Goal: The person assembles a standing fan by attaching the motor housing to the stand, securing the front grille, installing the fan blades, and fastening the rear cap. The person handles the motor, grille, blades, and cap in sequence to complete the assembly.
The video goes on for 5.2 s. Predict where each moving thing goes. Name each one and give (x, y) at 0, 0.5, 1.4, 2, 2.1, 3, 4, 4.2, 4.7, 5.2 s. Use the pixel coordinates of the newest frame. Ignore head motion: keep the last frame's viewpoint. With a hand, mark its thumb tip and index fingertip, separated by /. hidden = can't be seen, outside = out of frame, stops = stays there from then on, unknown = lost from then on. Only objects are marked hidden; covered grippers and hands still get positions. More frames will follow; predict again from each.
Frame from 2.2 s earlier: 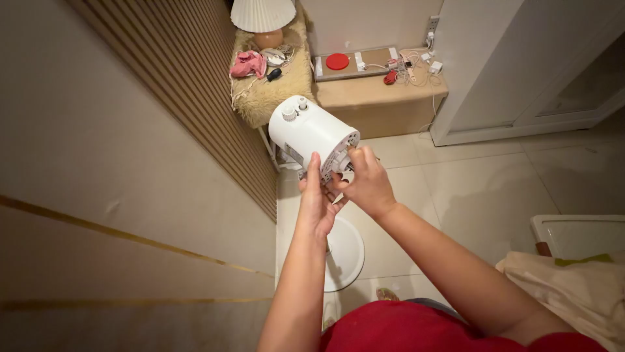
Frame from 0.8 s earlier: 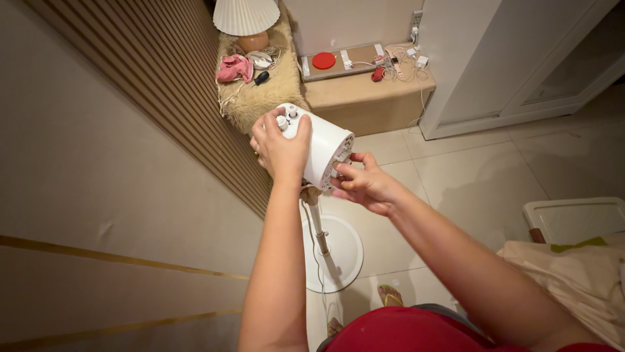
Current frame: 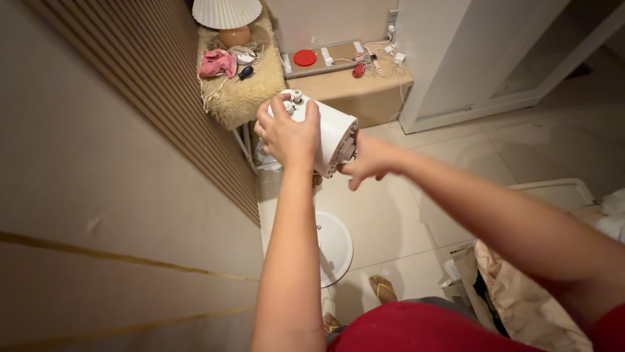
white fan motor housing on stand: (320, 132) (329, 136) (333, 130) (332, 129) (333, 131) (320, 145) (319, 152) stops
white plastic ring nut: (349, 150) (354, 161) (363, 148) (357, 150) (360, 152) (358, 167) stops
left hand: (311, 104)/(288, 99) (326, 111)/(304, 101) (325, 108)/(303, 101) (325, 103)/(303, 96) (324, 105)/(303, 99) (322, 190)/(316, 191) (348, 171)/(357, 184) (349, 174)/(353, 190) (346, 178)/(355, 190) (340, 195)/(352, 180)
right hand: (346, 181)/(353, 141) (358, 159)/(345, 181) (358, 164)/(367, 166) (364, 146)/(362, 145) (360, 156)/(364, 145) (370, 123)/(371, 126) (281, 128)/(278, 114) (283, 130)/(279, 116) (284, 132)/(280, 119) (288, 136)/(281, 120)

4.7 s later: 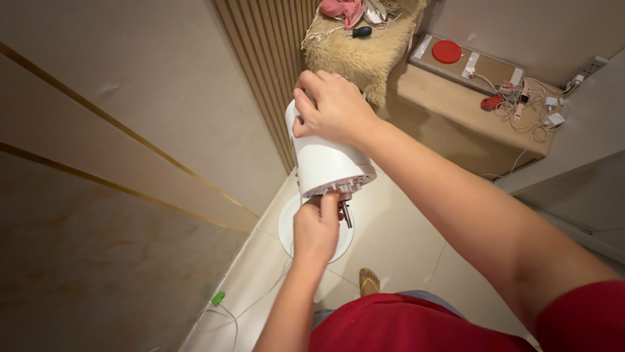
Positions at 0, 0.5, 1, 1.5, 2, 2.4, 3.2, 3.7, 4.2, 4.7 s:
white fan motor housing on stand: (328, 153) (328, 150) (330, 149) (329, 153) (329, 141) (335, 143) (345, 148) (330, 149) (321, 149) (321, 149)
white plastic ring nut: (342, 193) (340, 194) (342, 198) (348, 202) (359, 207) (359, 207) (359, 207) (354, 193) (361, 180) (360, 177)
left hand: (332, 192)/(339, 208) (318, 204)/(344, 196) (354, 190)/(332, 208) (317, 207)/(332, 207) (273, 166)/(274, 154) (333, 146)/(291, 133) (339, 144)/(298, 125) (336, 150)/(306, 117) (311, 188)/(315, 180) (326, 188)/(348, 186)
right hand: (297, 110)/(302, 94) (299, 116)/(300, 96) (300, 108)/(306, 94) (293, 111)/(296, 89) (350, 108)/(343, 93) (360, 112)/(346, 105) (397, 171)/(394, 156) (351, 188)/(381, 172) (401, 189)/(417, 171) (394, 182)/(397, 169)

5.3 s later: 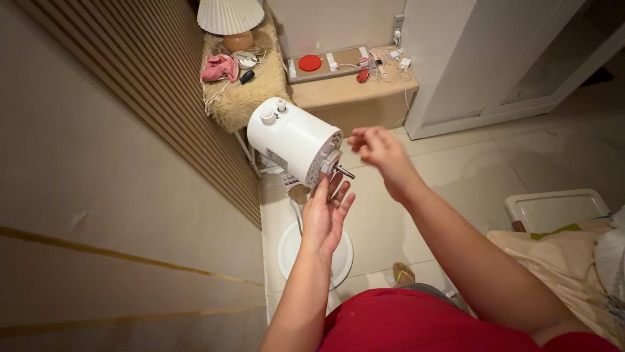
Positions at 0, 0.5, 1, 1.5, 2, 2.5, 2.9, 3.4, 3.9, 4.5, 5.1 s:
white plastic ring nut: (331, 162) (336, 163) (338, 162) (336, 160) (341, 159) (339, 156) (344, 154) (343, 158) (343, 167) (347, 159) (348, 163)
left hand: (323, 178)/(332, 174) (323, 173)/(337, 170) (331, 184)/(336, 174) (324, 174)/(337, 167) (321, 173)/(334, 169) (325, 170)/(340, 167) (322, 173)/(335, 167) (329, 167)/(344, 165) (325, 181)/(342, 178) (328, 175)/(342, 168) (331, 174)/(345, 168)
right hand: (367, 135)/(354, 136) (353, 155)/(350, 148) (371, 143)/(366, 137) (342, 163)/(348, 149) (358, 142)/(355, 136) (343, 158)/(352, 143) (360, 142)/(363, 135) (357, 146)/(355, 143) (377, 137)/(368, 132) (373, 145)/(359, 142) (377, 140)/(366, 135)

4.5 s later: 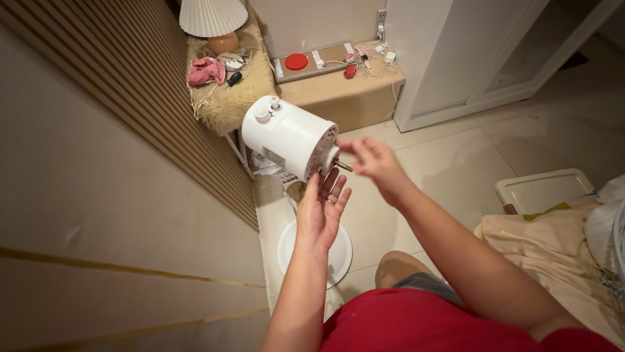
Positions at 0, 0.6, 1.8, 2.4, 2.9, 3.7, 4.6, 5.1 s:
white plastic ring nut: (330, 159) (331, 163) (350, 189) (515, 266) outside hidden hidden hidden
white rear fan grille with handle: (620, 244) (620, 244) (620, 244) (620, 244) (620, 244) outside outside (516, 261)
left hand: (313, 176)/(326, 168) (316, 175)/(329, 169) (338, 199)/(346, 196) (508, 263)/(501, 248) (600, 293)/(590, 247) (537, 265)/(532, 253) (470, 248)/(450, 216) (452, 263)/(447, 224)
right hand: (354, 144)/(342, 142) (358, 139)/(348, 134) (352, 182)/(347, 172) (582, 263)/(579, 250) outside outside outside (499, 199)/(481, 173)

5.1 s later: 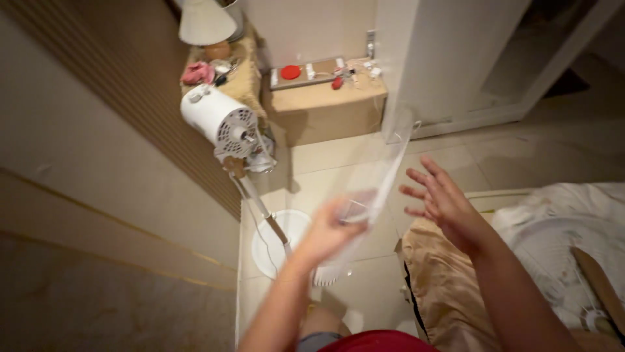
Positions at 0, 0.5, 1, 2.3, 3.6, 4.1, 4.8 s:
white rear fan grille with handle: (369, 200) (312, 176) (278, 147) (344, 123) (279, 153) (238, 145) (226, 138)
left hand: (367, 227)/(373, 196) (236, 205)/(240, 186) (170, 179)/(182, 188) (359, 139)/(336, 139) (176, 183)/(172, 165) (144, 200)/(135, 190) (136, 200)/(127, 192)
right hand: (431, 184)/(427, 164) (395, 165)/(377, 170) (381, 120)/(372, 134) (336, 167)/(345, 153) (358, 121)/(356, 115) (319, 105)/(317, 95) (304, 88)/(301, 82)

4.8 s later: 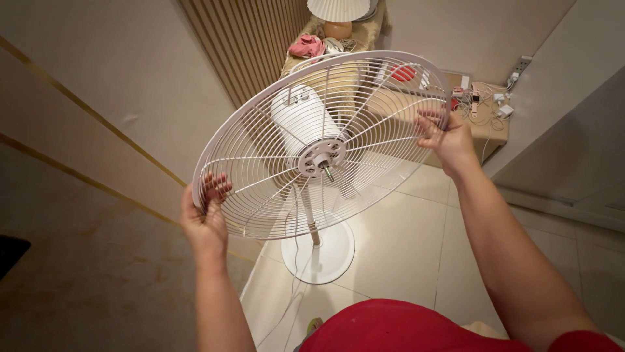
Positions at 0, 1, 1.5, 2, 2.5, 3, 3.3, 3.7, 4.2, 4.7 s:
white rear fan grille with handle: (321, 154) (316, 151) (314, 151) (313, 149) (309, 153) (306, 151) (302, 150) (302, 134) (341, 131) (377, 129)
left hand: (213, 189)/(208, 177) (214, 190)/(198, 179) (307, 168)/(321, 173) (308, 156)/(318, 157) (310, 154)/(314, 160) (309, 152)/(313, 154) (305, 151)/(310, 155) (306, 141)/(313, 143) unknown
right hand: (423, 122)/(422, 112) (414, 108)/(414, 96) (415, 107)/(415, 95) (413, 106)/(413, 99) (407, 116)/(419, 93) (424, 136)/(427, 120) (432, 141)/(435, 123) (474, 212)/(482, 196) outside outside

